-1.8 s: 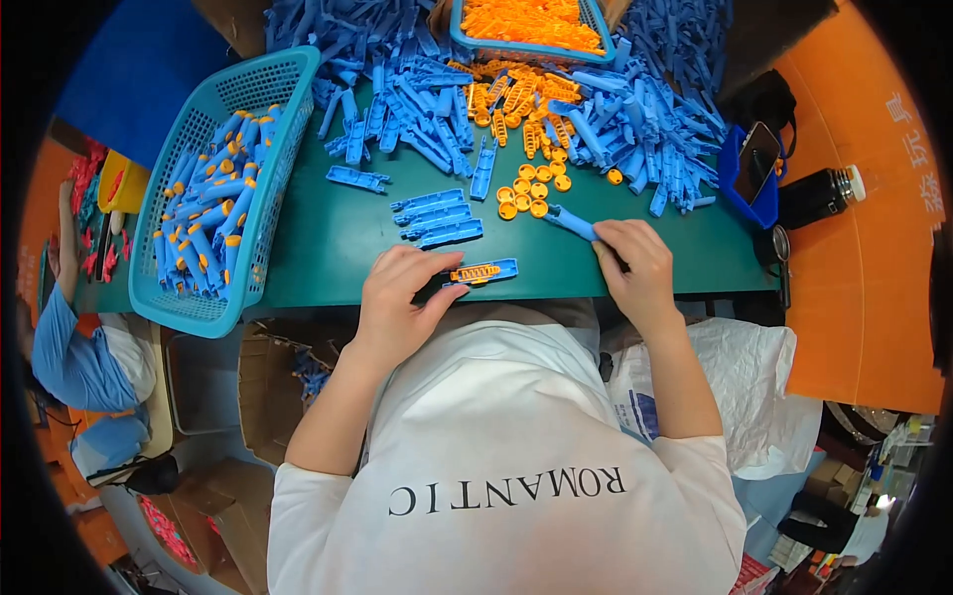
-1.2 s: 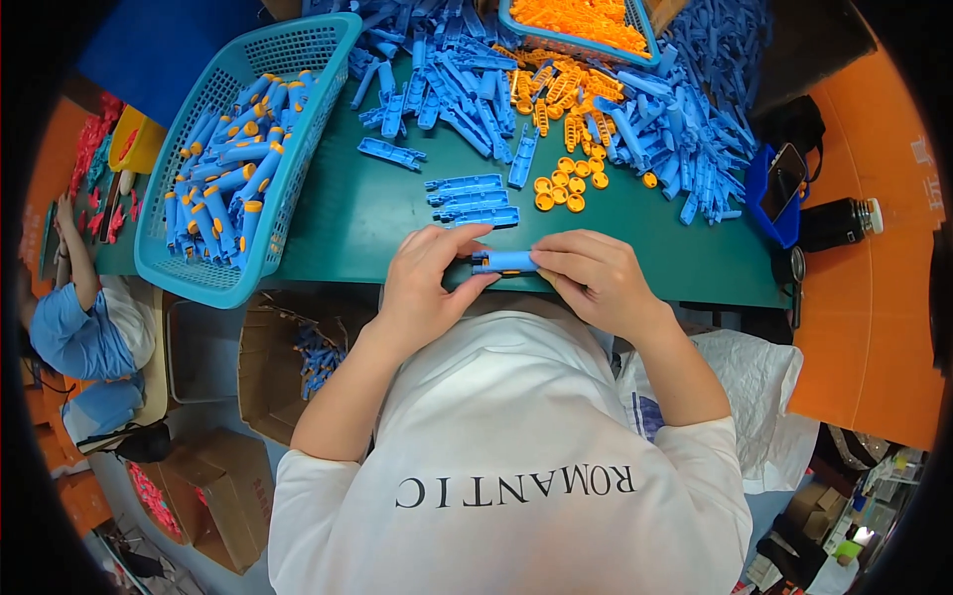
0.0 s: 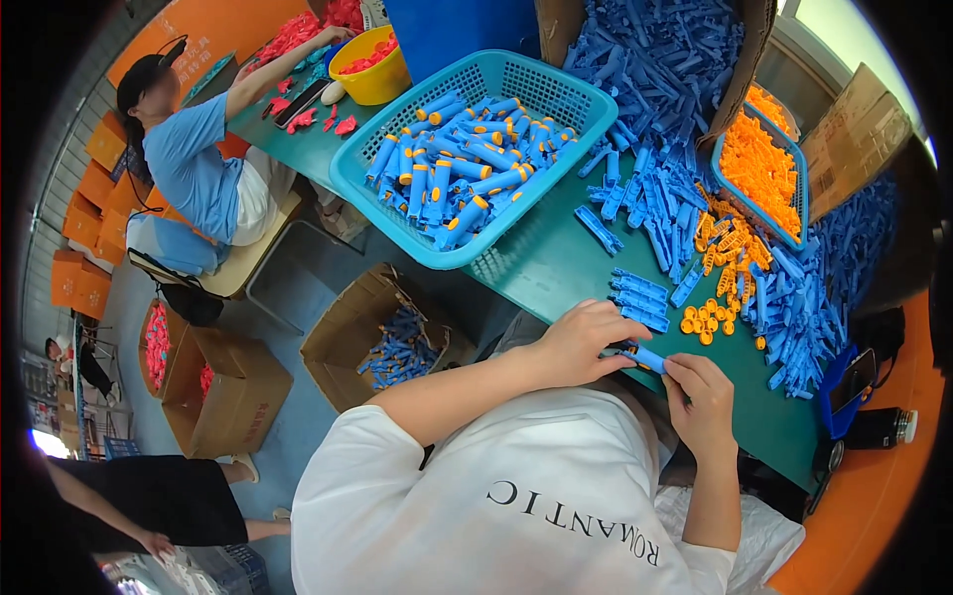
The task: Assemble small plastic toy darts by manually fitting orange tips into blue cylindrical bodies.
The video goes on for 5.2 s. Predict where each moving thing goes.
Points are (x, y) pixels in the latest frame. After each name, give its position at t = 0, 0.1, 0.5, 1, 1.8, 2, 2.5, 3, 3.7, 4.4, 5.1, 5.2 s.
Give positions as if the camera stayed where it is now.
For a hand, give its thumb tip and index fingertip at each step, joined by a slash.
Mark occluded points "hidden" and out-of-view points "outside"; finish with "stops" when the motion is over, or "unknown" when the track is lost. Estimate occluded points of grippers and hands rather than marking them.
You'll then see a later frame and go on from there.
blue hollow dart body half: (642, 361) (642, 362) (642, 360) (643, 362) (642, 362) (643, 362) (643, 361) (638, 360) (635, 361) (635, 357) (650, 378) (650, 380)
left hand: (626, 365)/(644, 338) (627, 367)/(645, 339) (627, 367)/(646, 340) (628, 366)/(645, 340) (628, 368)/(646, 340) (627, 367)/(646, 339) (626, 366)/(644, 339) (616, 358)/(633, 339) (611, 357)/(631, 340) (634, 355)/(626, 354) (629, 338)/(619, 345) (629, 339)/(619, 345)
right hand: (669, 375)/(669, 366) (671, 376)/(671, 367) (671, 375)/(671, 365) (669, 376)/(670, 366) (667, 379)/(670, 366) (664, 380)/(669, 365) (664, 380)/(671, 366) (659, 374)/(665, 362) (651, 378)/(657, 363) (633, 367)/(644, 361) (648, 391)/(676, 370) (648, 392)/(676, 371)

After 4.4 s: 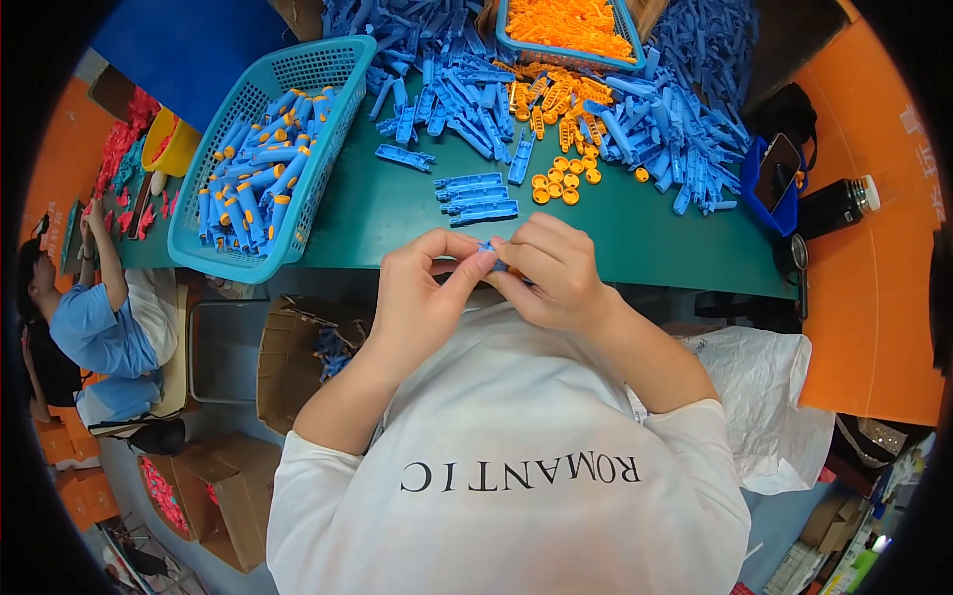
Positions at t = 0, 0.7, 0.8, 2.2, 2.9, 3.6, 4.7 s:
blue hollow dart body half: (490, 254) (507, 267) (508, 269) (536, 346) (550, 317) (555, 283) (533, 327)
blue rounded dart body half: (490, 245) (509, 254) (510, 256) (541, 331) (557, 306) (553, 271) (534, 312)
orange ribbed insert: (496, 263) (500, 260) (499, 261) (509, 344) (546, 316) (544, 284) (532, 320)
left hand: (486, 254)/(482, 257) (455, 241)/(454, 253) (456, 241)/(455, 253) (489, 356)/(478, 321) (526, 287)/(527, 280) (545, 296)/(517, 215) (527, 343)/(531, 291)
right hand: (496, 266)/(496, 254) (519, 281)/(529, 245) (520, 282)/(529, 247) (531, 367)/(521, 326) (548, 267)/(508, 305) (565, 279)/(529, 243) (543, 358)/(565, 301)

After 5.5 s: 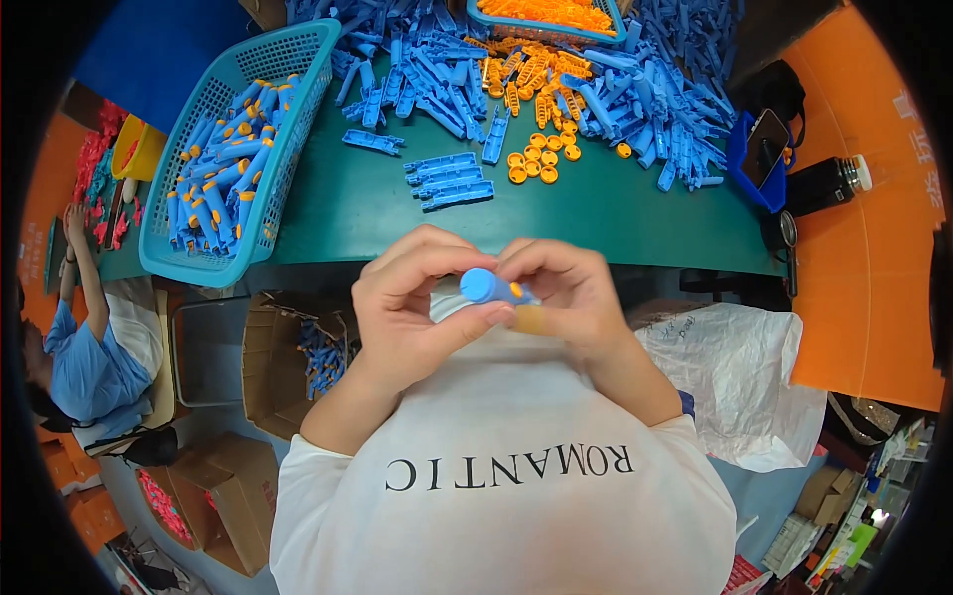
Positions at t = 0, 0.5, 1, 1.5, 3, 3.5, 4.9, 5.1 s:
blue hollow dart body half: (493, 292) (460, 244) (458, 235) (452, 224) (481, 289) (467, 312) (444, 303) (376, 273)
blue rounded dart body half: (496, 284) (465, 238) (463, 231) (456, 220) (484, 284) (470, 307) (446, 297) (379, 268)
round orange dart tip: hidden hidden hidden hidden (553, 275) (491, 319) (451, 307) (382, 271)
left hand: (498, 314)/(488, 263) (449, 229)/(479, 201) (471, 241)/(485, 209) (466, 227)/(473, 207) (501, 306)/(511, 281) (494, 376)/(492, 312) (483, 332)/(450, 310) (406, 266)/(389, 272)
right hand: (503, 329)/(496, 280) (520, 189)/(523, 165) (518, 187)/(519, 179) (524, 207)/(524, 200) (544, 295)/(551, 260) (510, 332)/(487, 304) (549, 233)/(544, 208) (543, 236)/(536, 222)

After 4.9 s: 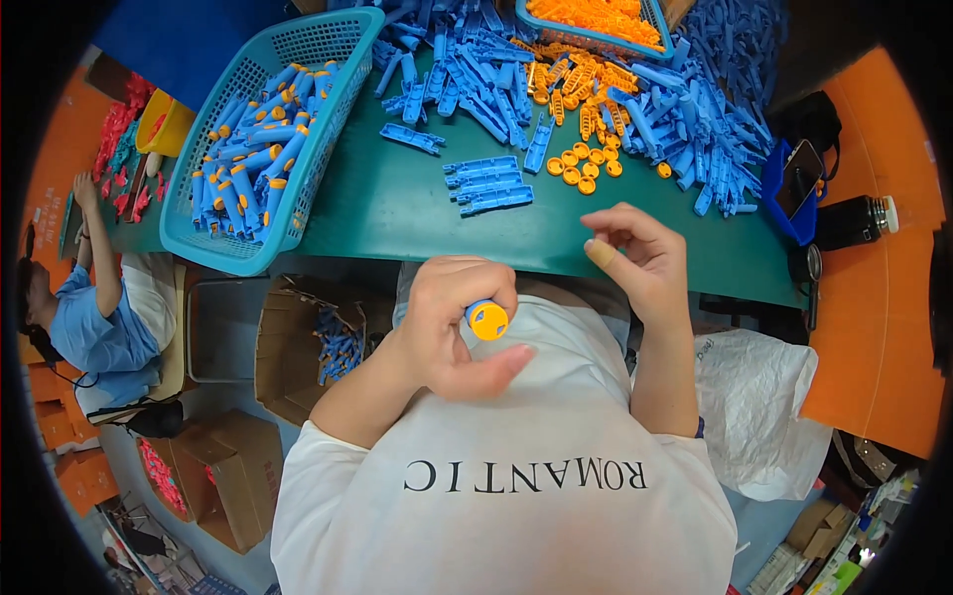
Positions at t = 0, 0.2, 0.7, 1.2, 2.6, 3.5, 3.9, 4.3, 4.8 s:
blue hollow dart body half: (481, 315) (416, 280) hidden hidden hidden hidden hidden hidden hidden
blue rounded dart body half: (484, 309) (419, 275) hidden hidden hidden hidden hidden hidden hidden
round orange dart tip: (488, 320) (422, 278) hidden hidden hidden hidden hidden hidden hidden
blue hollow dart body half: (497, 201) (497, 201) (497, 201) (521, 230) (530, 241) (532, 242) (533, 242) (516, 246) (521, 242)
orange ribbed insert: hidden hidden hidden hidden (620, 223) (596, 220) (589, 216) (522, 243) (526, 249)
left hand: (519, 348)/(486, 322) (448, 276)/(428, 279) (325, 156)/(325, 135) (492, 241)/(490, 236) (510, 258)/(509, 231) (507, 262)/(506, 232) (507, 262)/(508, 230) (506, 261)/(512, 221) (506, 260)/(511, 248)
right hand: (588, 250)/(585, 225) (580, 251)/(575, 236) (578, 246)/(573, 235) (600, 200)/(601, 186) (632, 236)/(636, 238) (605, 239)/(606, 226) (602, 231)/(605, 218) (545, 258)/(537, 246) (548, 264)/(537, 246)

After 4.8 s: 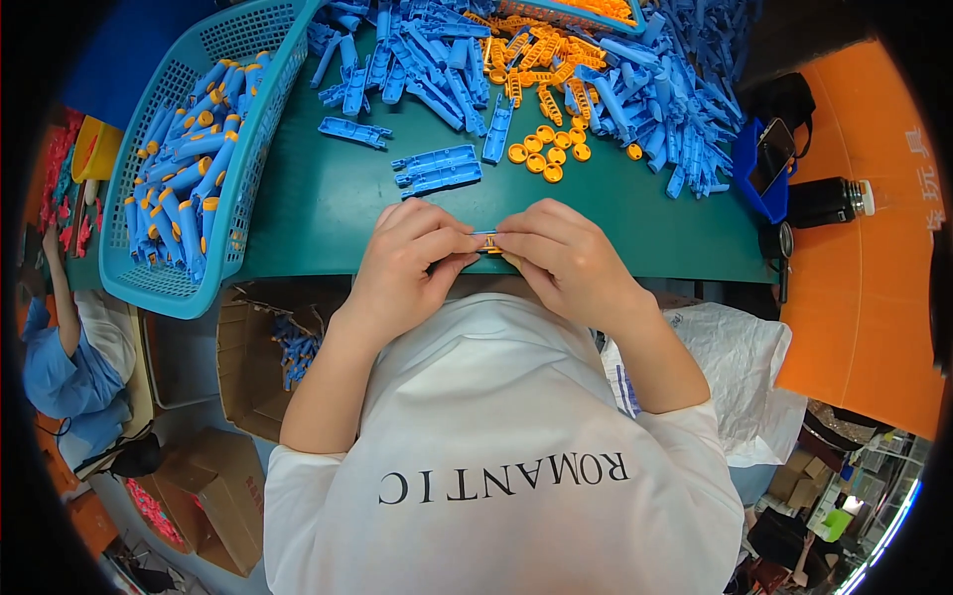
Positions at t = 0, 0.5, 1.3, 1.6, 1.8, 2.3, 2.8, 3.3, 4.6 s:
blue hollow dart body half: (485, 241) (505, 241) (537, 228) (537, 226) (536, 226) (548, 237) (548, 237) (520, 233) (523, 236)
orange ribbed insert: (490, 245) (495, 239) (523, 228) (523, 225) (522, 225) (520, 227) (518, 230) stops
blue rounded dart body half: hidden hidden (639, 185) (652, 205) (653, 211) (586, 250) (538, 229) (518, 220) (519, 223)
left hand: (468, 259)/(473, 246) (466, 259)/(474, 243) (501, 239)/(518, 227) (500, 235)/(517, 224) (499, 234)/(516, 222) (529, 252)/(537, 223) (502, 232)/(504, 209) (489, 241)/(479, 180) (489, 248)/(491, 220)
right hand: (515, 260)/(503, 243) (589, 236)/(587, 198) (625, 205)/(649, 164) (658, 214)/(674, 186) (647, 214)/(669, 189) (580, 276)/(590, 238) (572, 240)/(572, 217) (556, 231)/(549, 212) (552, 231)/(546, 220)

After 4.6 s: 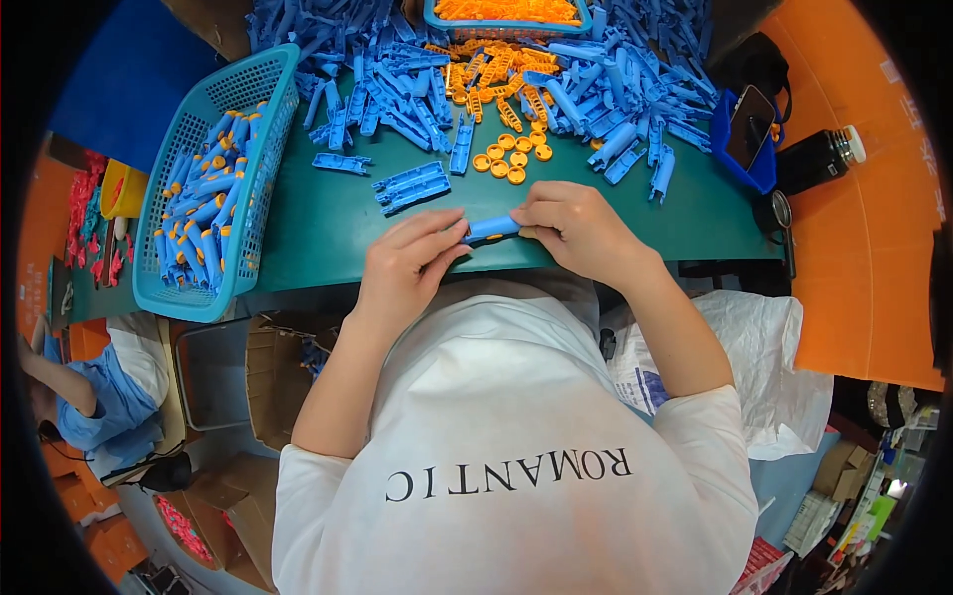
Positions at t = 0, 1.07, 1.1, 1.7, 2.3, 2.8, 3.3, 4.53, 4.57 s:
blue hollow dart body half: (490, 235) (459, 247) (455, 248) (442, 247) (488, 391) (499, 380) (490, 330) (404, 247) (405, 247)
orange ribbed insert: (493, 238) hidden hidden (455, 238) hidden hidden hidden hidden hidden
blue rounded dart body half: (491, 226) (461, 236) (457, 237) (439, 234) (490, 371) (497, 358) (493, 316) (414, 238) (418, 238)
round orange dart tip: hidden hidden hidden hidden (512, 184) (512, 184) (512, 184) (441, 246) (444, 248)
left hand: (466, 252)/(463, 226) (454, 245)/(448, 224) (450, 244)/(442, 226) (418, 233)/(416, 241) (454, 383)/(450, 366) (425, 377)/(434, 379) (475, 332)/(472, 295) (436, 246)/(441, 244) (440, 250)/(444, 248)
right hand: (526, 231)/(518, 220) (473, 252)/(462, 223) (469, 252)/(459, 224) (437, 252)/(435, 229) (485, 404)/(468, 370) (524, 389)/(503, 340) (484, 333)/(490, 300) (471, 249)/(462, 221) (468, 257)/(456, 229)

